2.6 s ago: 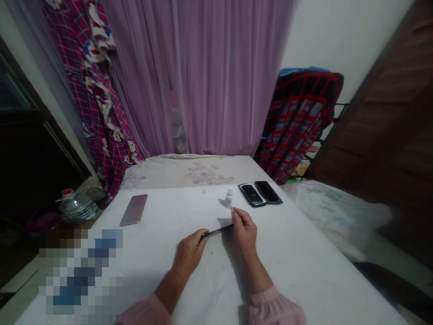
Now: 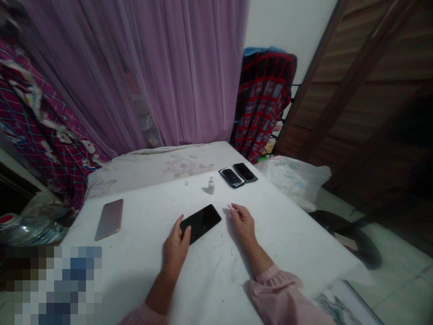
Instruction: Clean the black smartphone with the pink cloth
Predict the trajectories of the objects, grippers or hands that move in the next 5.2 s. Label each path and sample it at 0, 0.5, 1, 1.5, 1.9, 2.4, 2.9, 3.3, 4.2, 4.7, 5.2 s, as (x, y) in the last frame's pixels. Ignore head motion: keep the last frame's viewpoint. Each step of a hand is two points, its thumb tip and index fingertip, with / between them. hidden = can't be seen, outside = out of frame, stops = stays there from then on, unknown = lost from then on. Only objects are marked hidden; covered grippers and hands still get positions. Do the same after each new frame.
small pink cloth: (230, 207) (217, 216) (213, 212) (218, 214) (213, 210) (220, 217) (211, 207) (219, 216) (201, 215) (207, 213) (196, 217)
left hand: (187, 227)/(182, 217) (199, 240)/(188, 220) (204, 232)/(200, 216) (203, 232)/(200, 216) (202, 232)/(200, 216) (203, 232)/(200, 216) (202, 232)/(200, 216) (202, 234)/(198, 215) (188, 241)/(184, 223) stops
right hand: (231, 209)/(228, 207) (220, 217)/(216, 215) (216, 213)/(211, 212) (220, 215)/(215, 214) (216, 211)/(211, 209) (222, 218)/(218, 217) (213, 207)/(209, 206) (222, 218)/(218, 217) (203, 219)/(198, 218) (209, 215)/(204, 213) (200, 219)/(195, 218)

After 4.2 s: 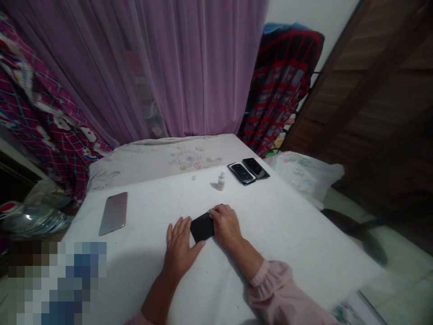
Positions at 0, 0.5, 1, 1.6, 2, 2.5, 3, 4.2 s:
small pink cloth: (210, 212) (217, 210) (206, 214) (193, 220) (193, 231) (190, 225) (197, 240) (216, 230)
right hand: (212, 216)/(207, 215) (219, 212)/(214, 210) (210, 217)/(205, 215) (196, 222)/(192, 222) (198, 235)/(191, 234) (195, 226)/(188, 226) (202, 240)/(195, 240) (221, 230)/(214, 230)

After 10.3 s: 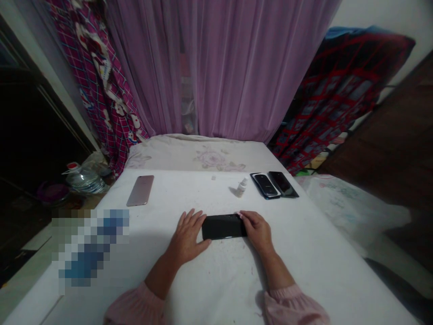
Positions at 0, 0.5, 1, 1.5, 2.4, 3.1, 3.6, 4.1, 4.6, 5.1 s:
small pink cloth: (240, 215) (242, 214) (232, 213) (212, 217) (229, 215) (217, 217) (228, 217) (227, 215) (242, 221) (242, 230)
right hand: (243, 216)/(238, 214) (244, 214)/(241, 213) (236, 214)/(229, 213) (219, 218)/(211, 216) (233, 216)/(227, 215) (222, 218)/(215, 216) (232, 218)/(226, 216) (232, 217)/(225, 214) (244, 222)/(240, 220) (247, 233)/(241, 230)

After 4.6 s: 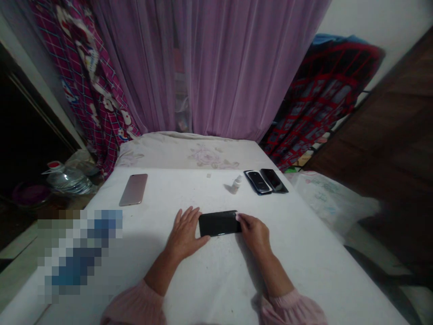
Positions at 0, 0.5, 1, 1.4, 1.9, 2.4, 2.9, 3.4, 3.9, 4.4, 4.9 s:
black smartphone: (220, 223) (220, 221) (218, 221) (221, 217) (219, 220) (217, 235) (214, 225) (215, 223) (212, 224) (207, 218) (207, 217)
small pink cloth: (237, 217) (237, 225) (222, 210) (198, 210) (243, 210) (222, 208) (212, 206) (217, 209) (224, 212) (218, 217) (220, 216)
left hand: (205, 235)/(203, 214) (205, 235)/(201, 213) (203, 231)/(200, 216) (202, 230)/(198, 212) (202, 233)/(203, 214) (216, 256)/(212, 238) (218, 247)/(221, 229) (221, 249)/(225, 232) (214, 243)/(214, 230) (203, 230)/(202, 214) (202, 229)/(203, 213)
right hand: (239, 217)/(235, 215) (242, 227)/(237, 225) (225, 211)/(219, 211) (203, 209)/(197, 209) (245, 211)/(242, 208) (225, 209)/(219, 207) (215, 208)/(208, 204) (222, 212)/(214, 207) (228, 214)/(221, 211) (223, 220)/(216, 216) (225, 219)/(217, 217)

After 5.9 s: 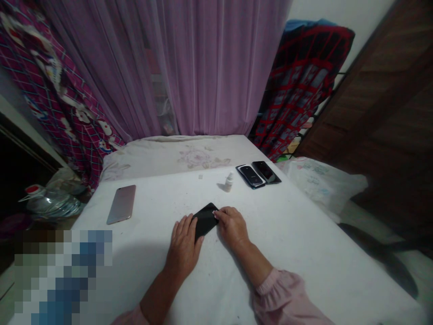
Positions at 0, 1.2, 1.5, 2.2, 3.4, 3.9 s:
small pink cloth: (215, 214) (215, 208) (213, 210) (215, 207) (210, 211) (195, 221)
left hand: (199, 235)/(197, 218) (200, 236)/(199, 219) (201, 237)/(199, 220) (202, 239)/(201, 221) (191, 243)/(188, 224) (192, 244)/(189, 224)
right hand: (220, 217)/(212, 215) (218, 211)/(212, 209) (215, 211)/(210, 209) (218, 209)/(213, 207) (213, 214)/(208, 212) (198, 222)/(193, 221)

